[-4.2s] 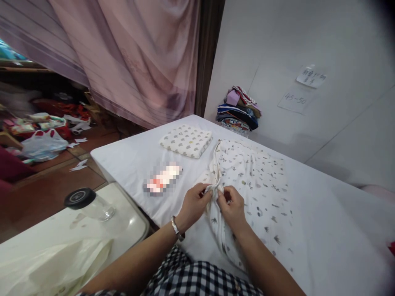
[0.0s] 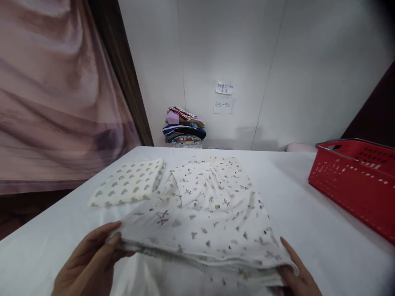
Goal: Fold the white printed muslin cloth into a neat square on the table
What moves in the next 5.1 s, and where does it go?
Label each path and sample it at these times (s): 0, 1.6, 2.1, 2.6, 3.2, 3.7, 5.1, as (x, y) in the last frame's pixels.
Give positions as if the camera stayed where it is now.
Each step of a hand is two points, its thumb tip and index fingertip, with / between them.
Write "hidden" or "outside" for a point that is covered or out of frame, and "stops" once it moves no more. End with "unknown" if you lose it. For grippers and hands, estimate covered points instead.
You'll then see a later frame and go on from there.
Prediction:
white printed muslin cloth: (207, 210) (227, 117) (236, 152) (231, 105) (229, 186) (230, 203) (228, 200)
left hand: (121, 231)/(118, 224) (152, 66)/(151, 64) (158, 65)/(155, 70) (152, 30)/(148, 29) (179, 215)/(179, 211) (171, 242)/(172, 235) (190, 255)/(198, 246)
right hand: (284, 253)/(285, 235) (311, 61)/(308, 69) unknown

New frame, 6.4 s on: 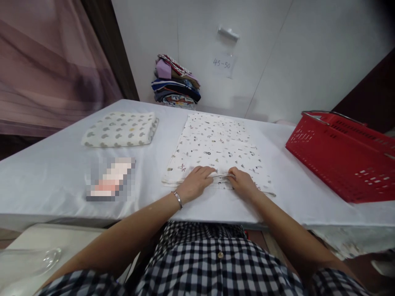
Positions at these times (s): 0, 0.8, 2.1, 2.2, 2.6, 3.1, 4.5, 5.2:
left hand: (208, 180)/(211, 182) (215, 181)/(218, 182) (218, 189)/(217, 189) (217, 191)/(215, 192) (215, 189)/(220, 187) (215, 185)/(218, 182) stops
right hand: (229, 177)/(229, 176) (229, 184)/(225, 179) (235, 188)/(229, 183) (234, 190)/(227, 185) (251, 191)/(244, 186) (269, 194)/(263, 189) (270, 197)/(264, 196) (265, 197)/(260, 190)

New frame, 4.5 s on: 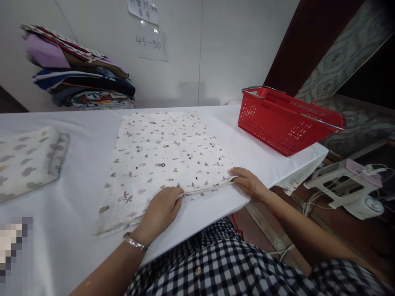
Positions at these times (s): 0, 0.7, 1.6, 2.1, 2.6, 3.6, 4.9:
left hand: (180, 198)/(183, 195) (180, 197)/(184, 191) (180, 197)/(183, 191) (199, 193)/(202, 192) (211, 191)/(211, 190) (208, 193)/(209, 195) (210, 198)/(210, 198)
right hand: (237, 182)/(232, 182) (233, 183)/(227, 179) (226, 182)/(222, 182) (225, 179)/(219, 177) (225, 189)/(220, 184) (227, 189)/(220, 189) (245, 188)/(234, 182)

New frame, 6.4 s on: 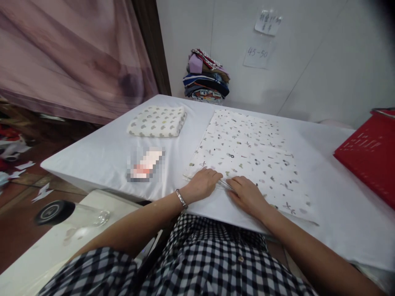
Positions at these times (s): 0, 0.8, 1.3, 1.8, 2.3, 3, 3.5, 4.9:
left hand: (214, 181)/(220, 180) (212, 180)/(214, 179) (211, 181)/(209, 183) (209, 186)/(210, 186) (209, 188)/(210, 189) (207, 191)/(206, 191) (196, 188)/(197, 185) (180, 184)/(179, 185)
right hand: (230, 191)/(226, 184) (230, 182)/(225, 176) (227, 186)/(222, 180) (224, 190)/(220, 188) (225, 190)/(220, 189) (224, 195)/(218, 192) (221, 196)/(217, 192) (193, 184)/(190, 185)

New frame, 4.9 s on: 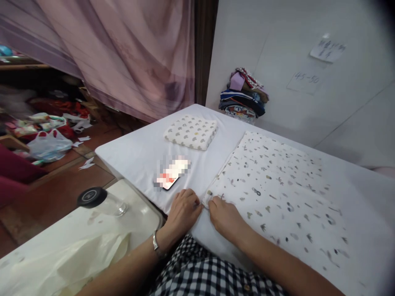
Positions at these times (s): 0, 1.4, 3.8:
white printed muslin cloth: (279, 196) (270, 195) (341, 102)
left hand: (200, 205)/(199, 207) (206, 196)/(202, 195) (317, 13)/(319, 9)
right hand: (214, 210)/(210, 209) outside/(349, 281) outside

